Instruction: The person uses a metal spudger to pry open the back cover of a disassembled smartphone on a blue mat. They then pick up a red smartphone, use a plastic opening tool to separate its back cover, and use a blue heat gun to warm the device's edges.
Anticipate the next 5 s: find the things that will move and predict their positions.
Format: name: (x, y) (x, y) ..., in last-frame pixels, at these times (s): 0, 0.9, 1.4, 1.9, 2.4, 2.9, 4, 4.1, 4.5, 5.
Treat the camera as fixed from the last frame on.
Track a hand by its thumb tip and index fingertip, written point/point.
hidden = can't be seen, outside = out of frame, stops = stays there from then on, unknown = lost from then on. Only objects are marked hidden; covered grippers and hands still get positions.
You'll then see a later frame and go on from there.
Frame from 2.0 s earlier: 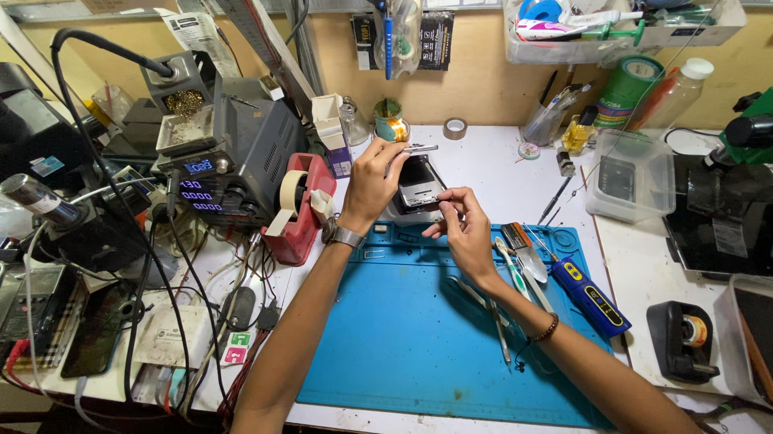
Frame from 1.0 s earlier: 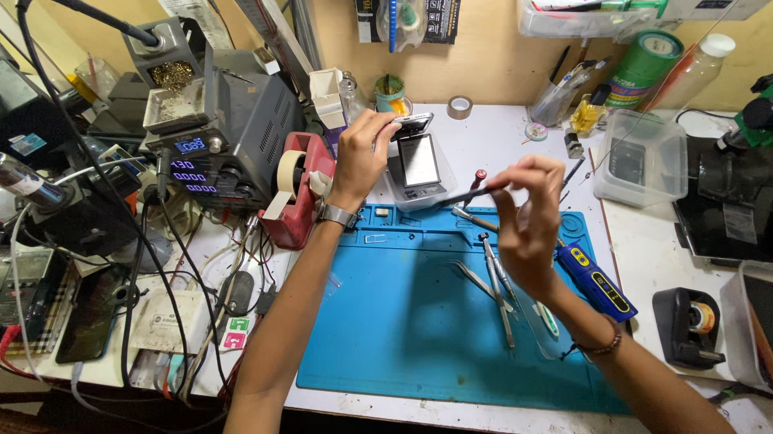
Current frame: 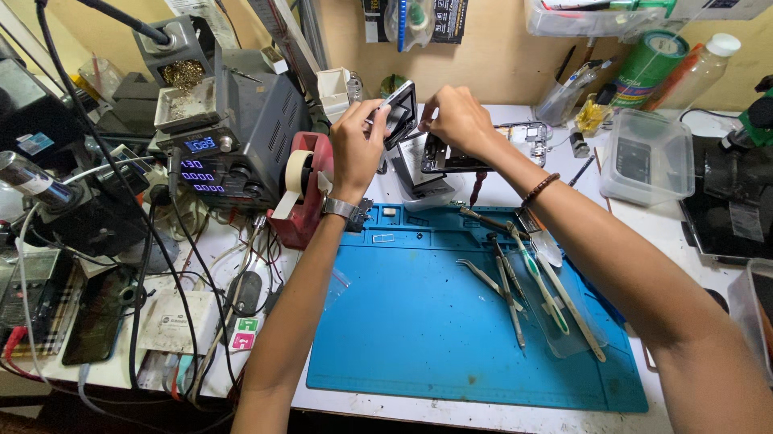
phone screen with orange flex cable: (399, 112) (390, 103) (389, 105) (382, 101) (403, 110) (437, 168) (437, 176) (438, 178) (432, 157) (421, 137)
black disassembled phone frame: (483, 147) (455, 158) (454, 161) (459, 161) (504, 127) (502, 81) (489, 118) (499, 110) (483, 188) (424, 174)
left hand: (385, 107)/(390, 105) (379, 102)/(383, 102) (376, 104)/(381, 103) (365, 102)/(369, 98) (384, 103)/(390, 99) (435, 187)/(435, 177) (446, 182)/(425, 133) (446, 214)/(431, 170) (435, 168)/(431, 159) (421, 136)/(422, 135)
right hand: (422, 125)/(418, 123) (401, 131)/(407, 132) (404, 129)/(404, 131) (411, 136)/(414, 136) (430, 86)/(446, 102) outside/(528, 37) (532, 115)/(519, 110) (551, 120)/(535, 114) (518, 200)/(509, 197) (443, 199)/(440, 194)

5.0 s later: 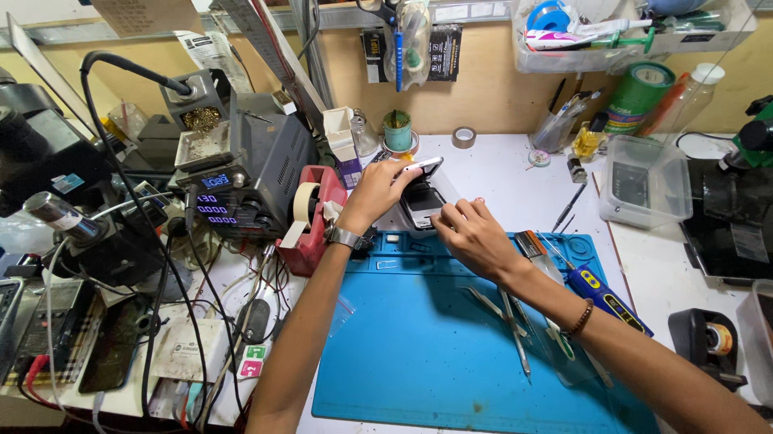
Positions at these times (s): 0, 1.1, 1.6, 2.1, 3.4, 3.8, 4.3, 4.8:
phone screen with orange flex cable: (420, 168) (424, 204) stops
small phone circuit board: hidden hidden hidden hidden (405, 107) (411, 115) (429, 160) (420, 192)
short black cable: hidden (376, 161) (376, 161) hidden (389, 135) (408, 145) (363, 145) (369, 146)
left hand: (420, 167)/(422, 166) (397, 196)/(390, 177) (365, 202)/(355, 190) (371, 202)/(362, 180) (390, 210)/(380, 189) (418, 171)/(384, 149) (350, 175)/(356, 173) (352, 174)/(358, 174)
right hand: (442, 226)/(440, 221) (427, 152)/(426, 151) (378, 158)/(389, 151) (374, 150)/(387, 139) (398, 99)/(408, 94) (409, 115)/(414, 110) (426, 156)/(430, 159) (444, 178)/(455, 173)

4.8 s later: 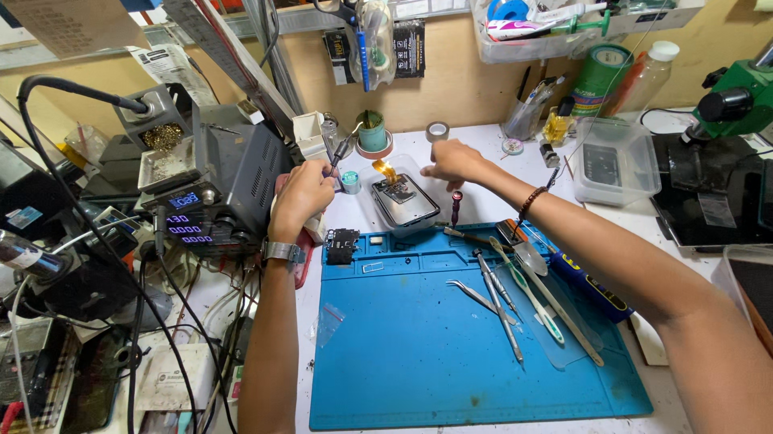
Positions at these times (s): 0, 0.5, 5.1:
phone screen with orange flex cable: (406, 203) (442, 161) (457, 168)
small clear parts tub: (403, 200) (442, 162) (453, 165)
small phone circuit board: (400, 189) (431, 151) (444, 156)
short black cable: (343, 148) (349, 153) (377, 191)
right hand: (422, 173)/(432, 167) (469, 153)/(471, 161) outside

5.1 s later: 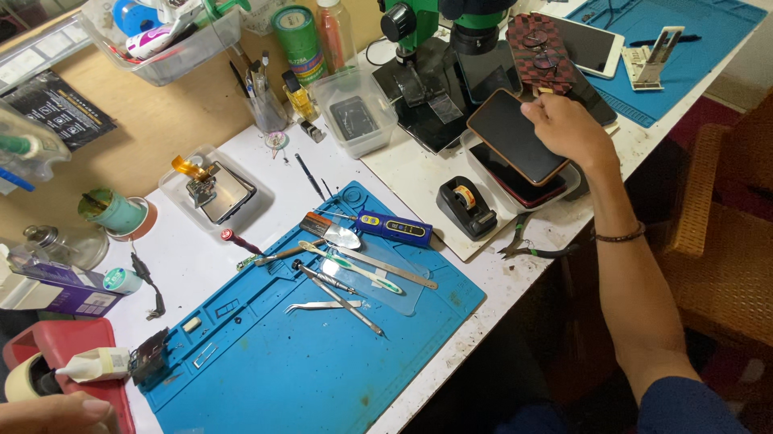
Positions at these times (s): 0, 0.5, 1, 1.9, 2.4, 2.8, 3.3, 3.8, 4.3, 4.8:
black phone in orange case: (517, 136) (514, 155) (516, 165) (509, 167) stops
red smartphone: hidden hidden hidden (538, 137) (442, 112) (391, 176) (435, 220) (374, 379) (302, 323) (184, 348)
empty clear plastic container: (354, 111) (354, 111) (354, 111) (354, 111) (354, 111) (349, 115) (364, 144) (239, 359) (157, 415) (157, 415)
right hand: (532, 107)/(534, 116) (530, 130)/(530, 135) (496, 158)/(538, 153) (521, 136)/(543, 131) (423, 67)/(436, 102) (361, 143)/(360, 135) (393, 174)/(402, 159) (324, 361)/(312, 370) (275, 322)/(269, 312) (235, 296)/(202, 296)

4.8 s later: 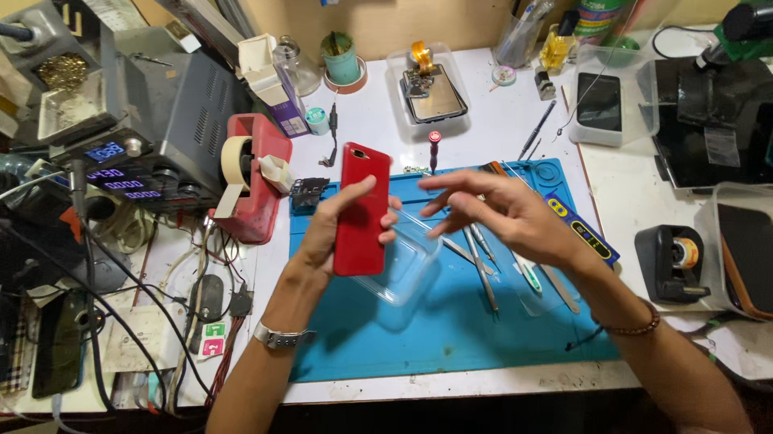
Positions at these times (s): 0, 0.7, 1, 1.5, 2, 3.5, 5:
red smartphone: (362, 210) (331, 189) (353, 205) (363, 210) (366, 208) (367, 212) (350, 205)
pry blade with black and orange handle: (494, 170) (499, 186) (499, 176) (450, 126) (451, 128) (448, 152) (431, 185)
left hand: (374, 180)/(390, 181) (293, 143)/(350, 147) (307, 156)/(375, 162) (318, 166)/(387, 169) (318, 163)/(388, 168) (312, 164)/(374, 139) (342, 175)/(339, 139)
right hand: (453, 200)/(421, 181) (512, 207)/(516, 190) (515, 197)/(520, 187) (407, 157)/(404, 146) (424, 134)/(416, 132) (393, 176)/(388, 161) (372, 199)/(384, 195)

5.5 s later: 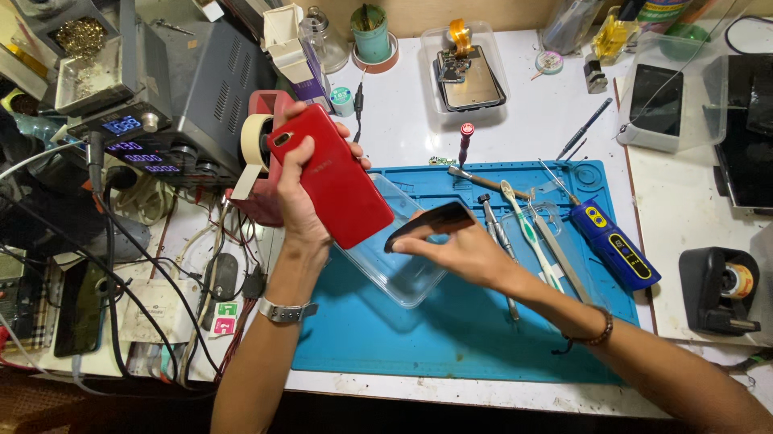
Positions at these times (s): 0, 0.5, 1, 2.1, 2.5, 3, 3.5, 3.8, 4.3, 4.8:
red smartphone: (331, 177) (323, 177) (330, 184) (312, 189) (303, 187) (311, 192) (345, 196) (344, 196) (348, 199) (347, 203)
empty clear plastic container: (396, 247) (396, 247) (396, 247) (396, 247) (389, 209) (445, 213) (474, 236) stops
pry blade with black and orange handle: (430, 224) (490, 194) (523, 179) stops
long flat metal file: (558, 253) (558, 253) (558, 253) (558, 253) (558, 253) (558, 253) (558, 253) (617, 281) outside outside
slim worn metal-handled tool: (479, 180) (479, 180) (479, 180) (421, 186) (423, 186) stops
left hand: (314, 143)/(308, 105) (299, 129)/(325, 111) (320, 151)/(310, 111) (289, 146)/(315, 125) (287, 153)/(282, 115) (292, 147)/(316, 130) (336, 155)/(356, 150) (337, 157)/(344, 142) (340, 160)/(360, 158) (339, 162)/(346, 147)
right hand: (388, 247)/(397, 246) (496, 218)/(521, 234) (505, 230)/(506, 224) (433, 193)/(422, 180) (420, 203)/(426, 191) (483, 198)/(478, 182) (562, 231)/(558, 229) (579, 234)/(573, 221) outside outside

